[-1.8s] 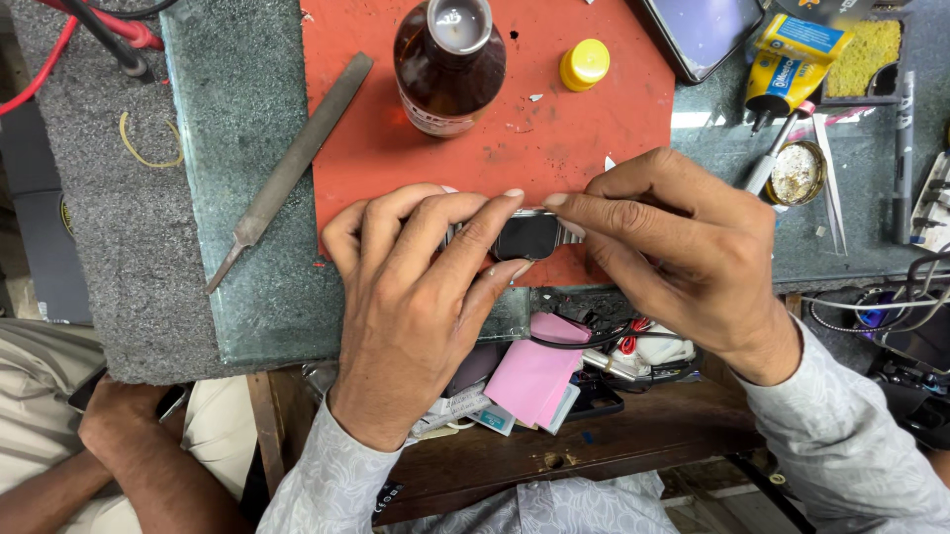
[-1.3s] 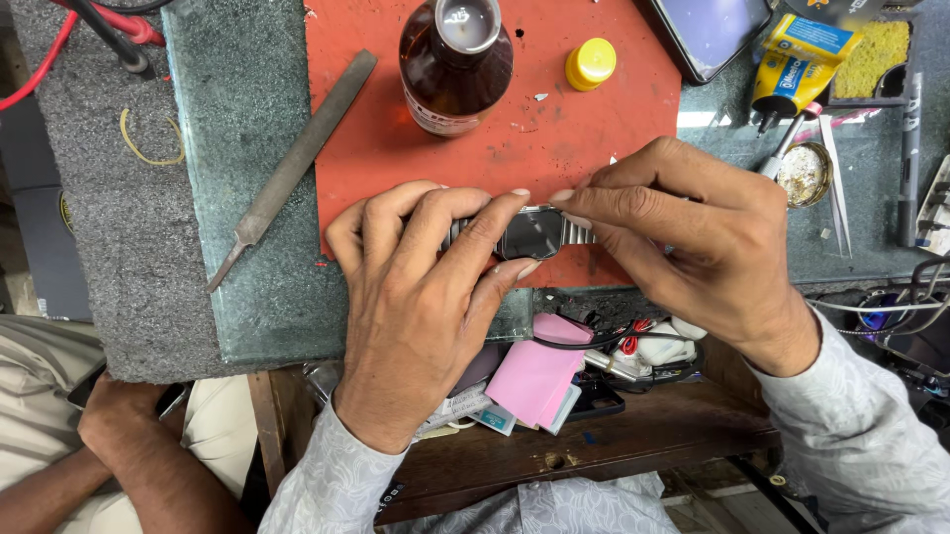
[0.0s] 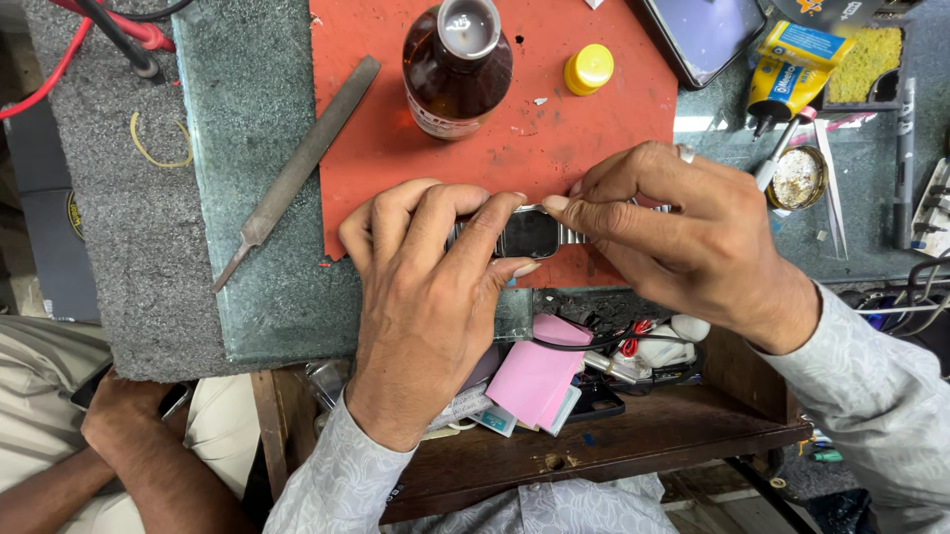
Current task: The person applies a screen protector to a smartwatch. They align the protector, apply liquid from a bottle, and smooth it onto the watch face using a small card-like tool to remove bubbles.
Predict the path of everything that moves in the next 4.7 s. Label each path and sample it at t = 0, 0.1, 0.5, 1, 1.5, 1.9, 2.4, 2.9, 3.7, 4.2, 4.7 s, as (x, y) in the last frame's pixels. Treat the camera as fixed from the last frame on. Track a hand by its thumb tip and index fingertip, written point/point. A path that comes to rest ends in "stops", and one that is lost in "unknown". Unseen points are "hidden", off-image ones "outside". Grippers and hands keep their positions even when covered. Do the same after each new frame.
smartwatch with silver metal band: (528, 233) (528, 232) (530, 233) (531, 233) (532, 234) (531, 234) (533, 235) (534, 237) (524, 252) stops
small thin metal blade: hidden hidden (548, 208) (547, 205) (548, 205) (547, 205) (549, 205) (564, 195) (554, 235) stops
left hand: (524, 263)/(511, 196) (523, 262)/(512, 196) (524, 264)/(512, 199) (525, 264)/(513, 202) (527, 266)/(514, 204) (524, 267)/(516, 203) (521, 268)/(514, 204) (529, 270)/(519, 200) (536, 281)/(491, 231) stops
right hand: (576, 222)/(558, 206) (587, 219)/(558, 204) (584, 220)/(572, 209) (581, 218)/(564, 201) (584, 221)/(563, 197) (584, 221)/(562, 196) (587, 220)/(565, 199) (602, 207)/(583, 182) (569, 249)/(575, 219) (565, 246)/(570, 214) (565, 251)/(567, 217)

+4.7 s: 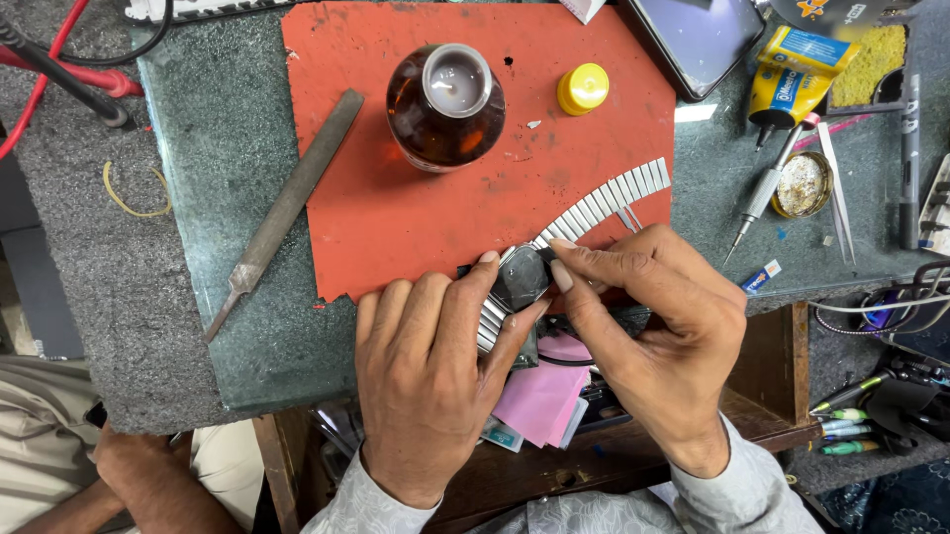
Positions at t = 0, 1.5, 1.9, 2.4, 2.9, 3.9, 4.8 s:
right hand: (565, 277)/(566, 243) (558, 276)/(559, 246) (556, 274)/(552, 242) (567, 277)/(554, 241) (564, 274)/(556, 238) (565, 272)/(559, 239) (555, 281)/(549, 255)

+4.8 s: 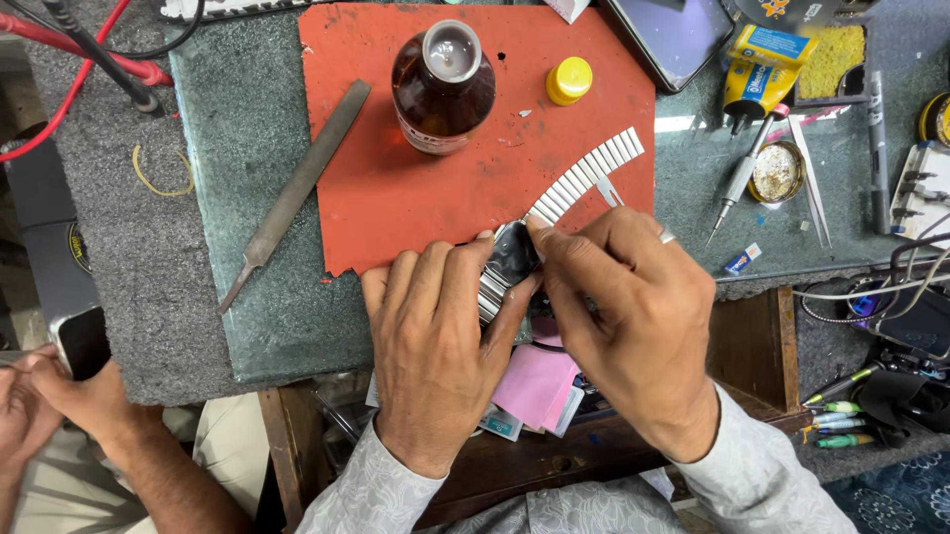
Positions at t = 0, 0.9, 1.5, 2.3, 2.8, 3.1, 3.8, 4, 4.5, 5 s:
brown bottle: (444, 89) (444, 89) (443, 107) (421, 231) (423, 210) (408, 142) (413, 136) stops
small thin metal blade: (527, 231) (533, 231) (540, 245) (546, 245) (543, 245) (538, 244) (533, 235) stops
left hand: (529, 281)/(487, 242) (543, 296)/(478, 238) (507, 142)/(435, 28) (458, 255)/(485, 210) (471, 243)/(435, 171) (487, 174)/(391, 95) (522, 291)/(489, 233) (524, 289)/(491, 231) (533, 284)/(495, 230) (525, 291)/(493, 233)

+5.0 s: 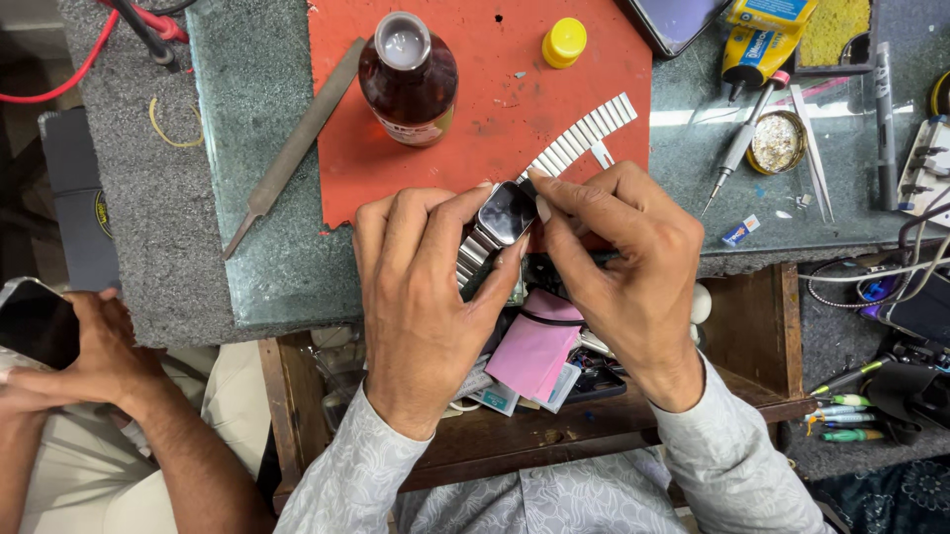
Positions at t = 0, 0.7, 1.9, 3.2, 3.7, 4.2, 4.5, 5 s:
right hand: (546, 206)/(540, 174) (546, 207)/(538, 177) (547, 206)/(540, 173) (535, 227)/(524, 185) (538, 222)/(531, 181) (539, 221)/(528, 180) (546, 212)/(533, 174) (549, 212)/(536, 176)

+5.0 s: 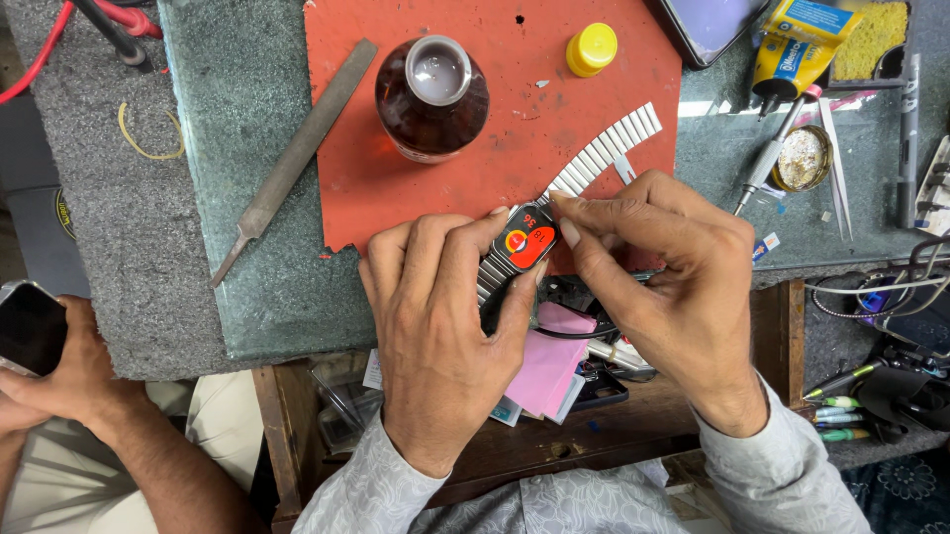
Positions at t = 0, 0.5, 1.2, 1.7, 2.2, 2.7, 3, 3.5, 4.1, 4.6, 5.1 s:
small thin metal blade: (551, 212) (551, 212) (553, 213) (554, 212) (552, 211) (554, 211) (553, 212) (555, 215) (563, 240) hidden hidden
left hand: (536, 275)/(502, 220) (536, 276)/(500, 221) (535, 277)/(501, 223) (535, 277)/(501, 223) (534, 280)/(501, 223) (532, 281)/(500, 225) (533, 282)/(499, 226) (534, 284)/(500, 223) (535, 286)/(511, 224) (538, 284)/(515, 235) (537, 282)/(515, 237)
right hand: (577, 234)/(566, 195) (576, 233)/(566, 191) (576, 232)/(564, 193) (577, 229)/(568, 193) (576, 228)/(568, 196) (577, 226)/(571, 195) (576, 227)/(569, 196) (577, 231)/(568, 195) (580, 262)/(583, 210) stops

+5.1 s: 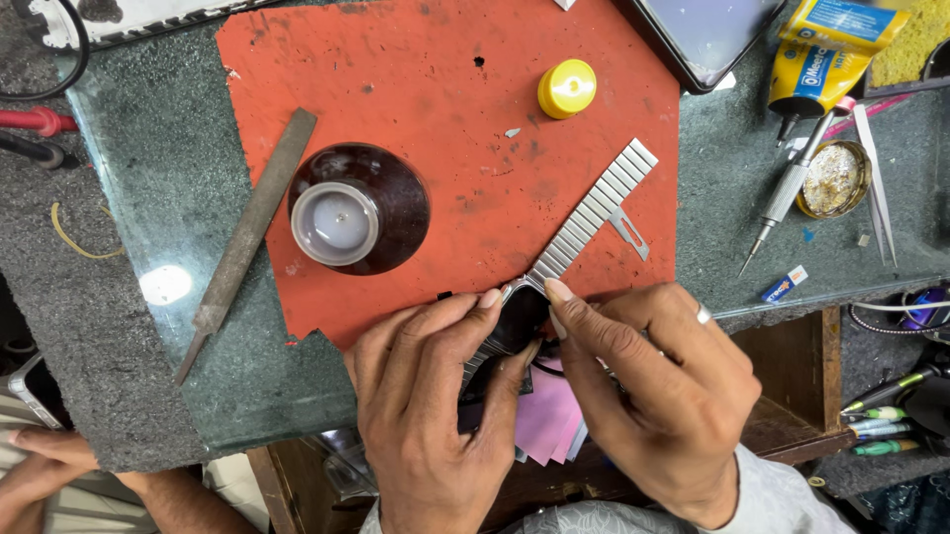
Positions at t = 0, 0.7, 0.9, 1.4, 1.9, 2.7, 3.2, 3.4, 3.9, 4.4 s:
smartwatch with silver metal band: (518, 316) (518, 319) (519, 320) (521, 323) (523, 322) (517, 324) (513, 344) (506, 360) (507, 373) (508, 369)
small thin metal blade: hidden (551, 301) (552, 301) (554, 302) (558, 298) (554, 298) (583, 287) (581, 309) stops
left hand: (523, 347)/(493, 306) (513, 350)/(487, 317) (514, 355)/(488, 316) (519, 355)/(491, 314) (521, 356)/(494, 314) (518, 356)/(490, 315) (527, 377)/(487, 325) (525, 387)/(484, 337) (529, 396)/(487, 356) (529, 390)/(484, 351)
right hand: (569, 329)/(565, 287) (578, 322)/(570, 282) (582, 324)/(572, 283) (585, 325)/(573, 281) (587, 321)/(576, 281) (584, 322)/(574, 281) (628, 270)/(622, 239) (714, 137)/(745, 72) (841, 36)/outside (631, 57)/outside

